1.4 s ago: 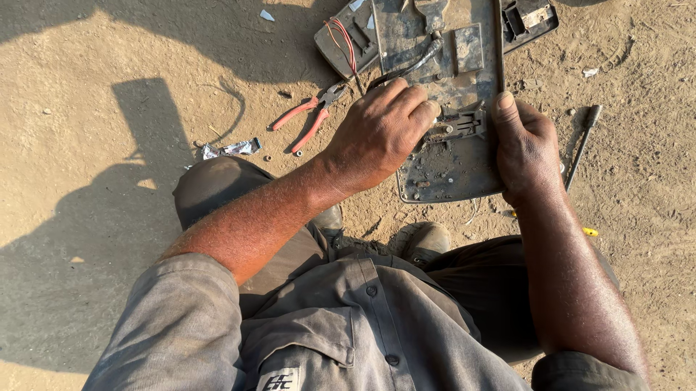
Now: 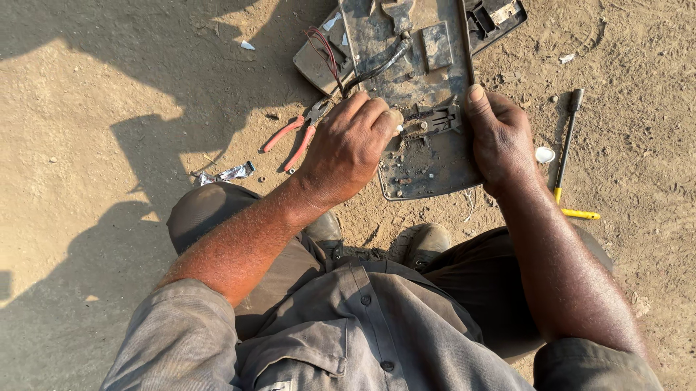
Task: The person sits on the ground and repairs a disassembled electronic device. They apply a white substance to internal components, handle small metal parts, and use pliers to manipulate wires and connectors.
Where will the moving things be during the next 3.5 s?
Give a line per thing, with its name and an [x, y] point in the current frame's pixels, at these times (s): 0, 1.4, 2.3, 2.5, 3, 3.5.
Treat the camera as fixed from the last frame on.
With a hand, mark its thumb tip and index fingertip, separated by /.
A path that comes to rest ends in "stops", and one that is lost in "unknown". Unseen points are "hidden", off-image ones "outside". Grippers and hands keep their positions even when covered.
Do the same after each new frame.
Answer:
dusty dark plastic housing panel: [411, 49] [386, 63] [395, 62] [396, 61] [402, 57] [435, 53]
small white glue tube: [396, 128] [422, 140] [411, 139] [408, 141] [404, 139] [372, 55]
left hand: [387, 130]/[392, 118] [417, 145]/[418, 130] [405, 146]/[409, 131] [402, 146]/[404, 131] [399, 146]/[398, 135] [372, 61]/[372, 50]
right hand: [475, 91]/[460, 100] [451, 95]/[441, 112] [459, 94]/[445, 112] [461, 94]/[446, 114] [468, 91]/[451, 109] [495, 87]/[474, 108]

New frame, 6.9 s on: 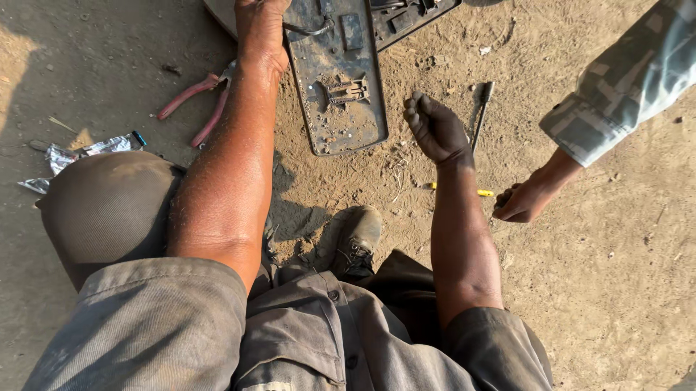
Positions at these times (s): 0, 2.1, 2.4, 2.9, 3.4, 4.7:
dusty dark plastic housing panel: [329, 33] [314, 38] [311, 44] [315, 43] [315, 43] [315, 28]
left hand: outside outside outside [278, 5]/outside [282, 2]/outside outside
right hand: [426, 99]/[417, 97] [368, 130]/[374, 120] [352, 156]/[354, 162] [391, 111]/[389, 107] [337, 94]/[335, 83] [375, 57]/[374, 43]

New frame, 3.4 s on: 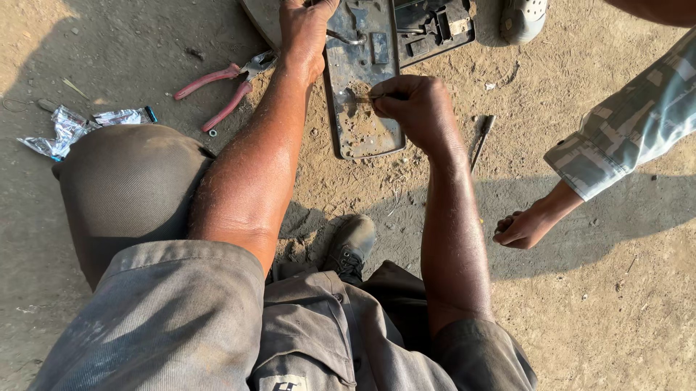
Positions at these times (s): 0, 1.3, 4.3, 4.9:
dusty dark plastic housing panel: [359, 46] [363, 32] [445, 79] [469, 93]
left hand: outside outside outside [452, 167]/[466, 160]
right hand: [379, 100]/[378, 89] [424, 73]/[423, 60] [467, 103]/[481, 89] [494, 122]/[490, 106]

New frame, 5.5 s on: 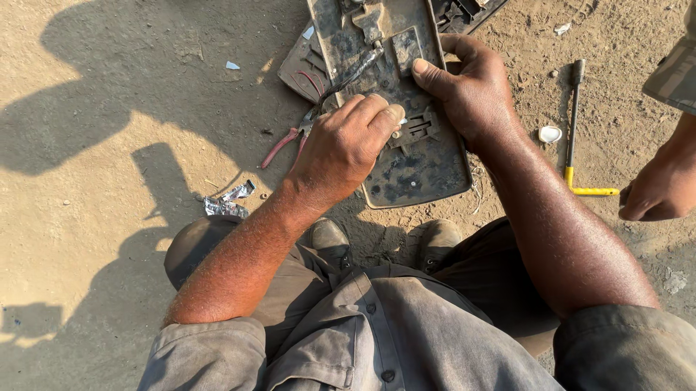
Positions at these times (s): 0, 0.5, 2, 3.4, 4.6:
small white glue tube: [400, 122] [396, 124] [381, 122] [375, 118] [377, 129]
left hand: [390, 130]/[397, 111] [392, 130]/[396, 113] [375, 127]/[379, 110] [361, 121]/[372, 107] [362, 131]/[374, 118]
right hand: [417, 67]/[427, 51] [413, 70]/[425, 55] [415, 62]/[424, 46] [421, 55]/[426, 43] [429, 52]/[435, 39]

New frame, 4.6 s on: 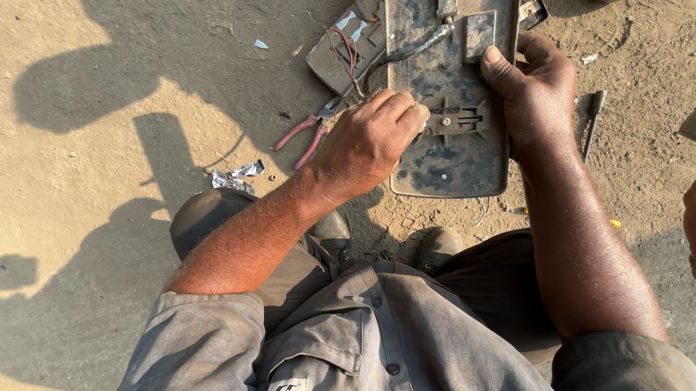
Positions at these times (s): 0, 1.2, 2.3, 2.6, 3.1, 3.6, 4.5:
dusty dark plastic housing panel: [449, 38] [432, 47] [440, 43] [441, 42] [449, 41] [448, 40] [459, 35]
small white glue tube: [422, 124] [447, 137] [438, 136] [433, 134] [425, 130] [433, 134] [421, 125]
left hand: [405, 123]/[421, 112] [442, 145]/[441, 131] [438, 144]/[431, 132] [433, 141]/[424, 132] [427, 137]/[419, 128] [435, 141]/[428, 131] [425, 130]/[416, 124]
right hand: [489, 52]/[495, 39] [466, 62]/[479, 43] [475, 60]/[486, 44] [477, 60]/[487, 45] [487, 55]/[495, 41] [482, 57]/[491, 41] [494, 51]/[502, 37]

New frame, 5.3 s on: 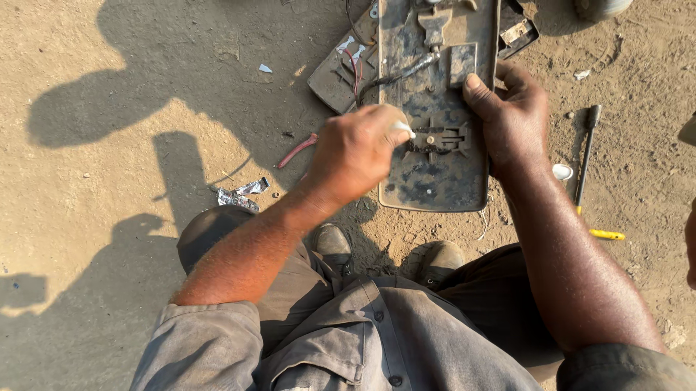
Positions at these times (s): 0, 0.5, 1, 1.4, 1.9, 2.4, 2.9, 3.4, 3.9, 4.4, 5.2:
dusty dark plastic housing panel: [438, 63] [397, 96] [391, 102] [388, 106] [389, 104] [394, 99] [396, 97] [402, 87] [402, 86] [402, 85] [390, 90]
small white glue tube: [402, 128] [380, 44] [360, 31] [355, 27] [352, 25] [342, 27] [342, 28] [335, 26] [337, 29] [349, 42] [364, 40]
left hand: [406, 125]/[399, 119] [386, 50]/[376, 38] [365, 33]/[357, 26] [361, 30]/[351, 19] [356, 28]/[347, 23] [349, 30]/[339, 25] [347, 28]/[337, 25] [341, 29]/[329, 28] [343, 31]/[331, 33] [353, 44]/[345, 42] [371, 46]/[361, 34]
right hand: [469, 81]/[480, 68] [425, 110]/[441, 90] [420, 114]/[437, 89] [418, 114]/[434, 86] [421, 113]/[438, 84] [425, 110]/[440, 79] [425, 110]/[443, 77] [431, 103]/[448, 70] [433, 101]/[446, 70] [432, 98]/[444, 69] [421, 101]/[435, 73]

